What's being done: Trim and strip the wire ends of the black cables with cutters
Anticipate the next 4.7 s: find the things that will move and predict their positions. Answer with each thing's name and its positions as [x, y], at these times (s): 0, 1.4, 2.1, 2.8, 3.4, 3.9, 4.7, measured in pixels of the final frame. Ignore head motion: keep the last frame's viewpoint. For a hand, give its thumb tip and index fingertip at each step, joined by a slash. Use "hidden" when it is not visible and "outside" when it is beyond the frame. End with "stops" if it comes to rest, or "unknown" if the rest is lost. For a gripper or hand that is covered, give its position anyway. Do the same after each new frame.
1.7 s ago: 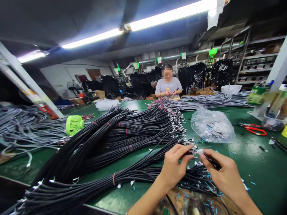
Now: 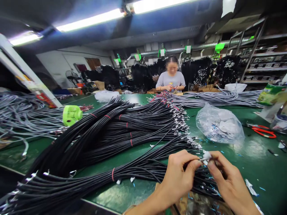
black wire snips: [221, 169] [234, 188] [219, 202] [249, 166] [228, 171] [227, 180] [221, 176]
black cable: [197, 161] [199, 170] [201, 185] [199, 161] [197, 165] [199, 166] [197, 164]
left hand: [199, 160]/[203, 167] [198, 168]/[199, 176] [199, 181]/[199, 187] [200, 164]/[205, 160] [204, 171]/[198, 174] [195, 165]/[199, 174] [197, 162]/[197, 168]
right hand: [207, 161]/[205, 164] [212, 176]/[207, 166] [212, 191]/[210, 203] [226, 156]/[232, 168] [205, 165]/[208, 173] [208, 168]/[209, 177] [209, 168]/[207, 160]

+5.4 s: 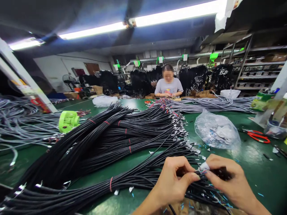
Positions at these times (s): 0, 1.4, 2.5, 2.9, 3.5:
black wire snips: [222, 174] [216, 192] [222, 172] [228, 174] [223, 179]
black cable: [196, 172] [200, 173] [200, 170] [193, 166] [195, 168]
left hand: [198, 175]/[194, 181] [194, 173]/[198, 181] [195, 171]/[197, 180] [190, 167]/[194, 172] [190, 169]/[195, 173]
right hand: [202, 172]/[204, 176] [220, 179]/[206, 175] [204, 166]/[201, 160] [210, 169]/[206, 154] [204, 172]/[197, 167]

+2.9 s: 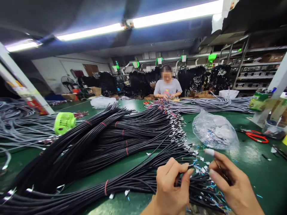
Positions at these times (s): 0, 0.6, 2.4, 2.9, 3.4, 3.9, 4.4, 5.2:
black wire snips: [226, 176] [221, 181] [216, 183] [217, 179] [219, 187] [232, 201] [228, 157] [226, 176]
black cable: [189, 167] [192, 170] [200, 174] [195, 169] [197, 171] [202, 201] [200, 175] [203, 178]
left hand: [187, 169]/[190, 174] [187, 171]/[192, 175] [195, 170]/[197, 192] [193, 170]/[195, 190] [193, 169]/[194, 188] [206, 197]/[201, 212] [198, 175]/[197, 183] [201, 179]/[199, 188]
right hand: [207, 171]/[203, 155] [201, 174]/[194, 169] [212, 167]/[210, 169] [201, 168]/[205, 179] [206, 175]/[203, 181] [208, 195]/[209, 200] [220, 156]/[221, 154] [209, 172]/[210, 178]

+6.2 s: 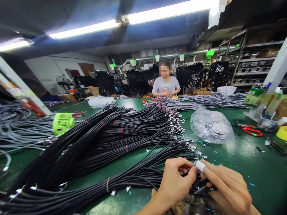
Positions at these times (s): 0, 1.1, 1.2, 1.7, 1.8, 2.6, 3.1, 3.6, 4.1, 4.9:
black wire snips: [204, 189] [213, 182] [213, 182] [216, 176] [214, 177] [214, 170] [212, 164] [214, 176] stops
black cable: [194, 166] [194, 167] [194, 167] [197, 168] [196, 169] [192, 172] [188, 168] stops
left hand: [195, 168]/[198, 172] [196, 169]/[194, 173] [197, 170]/[195, 173] [199, 172]/[199, 173] [199, 173]/[200, 176] [194, 173]/[191, 179] [186, 166]/[188, 171] [184, 166]/[190, 169] [184, 167]/[188, 167] [184, 168]/[187, 168]
right hand: [213, 181]/[201, 171] [210, 173]/[205, 167] [210, 173]/[205, 167] [206, 172]/[204, 171] [204, 172]/[202, 173] [198, 166]/[199, 178] [204, 165]/[198, 159] [199, 168]/[192, 163] [197, 169]/[192, 164] [196, 167]/[190, 162]

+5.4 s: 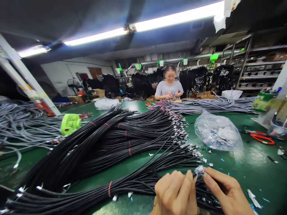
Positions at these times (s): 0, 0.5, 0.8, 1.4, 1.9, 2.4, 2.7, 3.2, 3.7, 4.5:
black wire snips: [222, 188] [223, 188] [222, 187] [225, 192] [231, 187] [227, 187] [226, 173] [222, 169] [243, 166] [234, 185]
black cable: [194, 174] [194, 175] [194, 175] [195, 173] [200, 176] [200, 174] [201, 175] [202, 175] [198, 176] [201, 174]
left hand: [189, 176]/[194, 176] [189, 177]/[192, 175] [189, 177]/[194, 177] [192, 166]/[189, 193] [199, 176]/[204, 191] [198, 177]/[202, 183] [199, 178]/[204, 178] [199, 174]/[200, 185] [197, 170]/[198, 189] [199, 172]/[200, 188]
right hand: [201, 177]/[194, 170] [203, 178]/[196, 169] [202, 176]/[196, 170] [207, 183]/[200, 175] [207, 179]/[209, 184] [207, 181]/[209, 183] [207, 173]/[209, 176] [207, 169]/[207, 175] [226, 158]/[229, 166] [212, 175]/[211, 170]

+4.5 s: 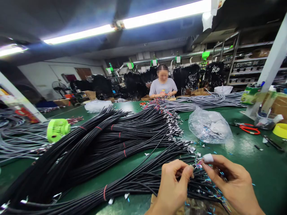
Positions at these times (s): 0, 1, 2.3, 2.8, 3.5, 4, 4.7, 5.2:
black wire snips: [223, 174] [236, 157] [219, 173] [211, 174] [218, 180] [215, 183] [214, 180] [216, 186]
black cable: hidden [185, 161] [193, 159] [191, 163] [192, 161] [187, 160] [189, 164] [186, 161]
left hand: [192, 166]/[193, 181] [182, 162]/[186, 161] [189, 161]/[195, 170] [191, 163]/[195, 176] [194, 162]/[194, 171] [184, 162]/[187, 167] [189, 166]/[192, 170] [184, 162]/[186, 169]
right hand: [203, 167]/[203, 162] [216, 152]/[215, 146] [202, 167]/[197, 162] [203, 170]/[196, 157] [204, 172]/[198, 160] [200, 176]/[192, 160] [202, 173]/[195, 161] [199, 177]/[192, 162]

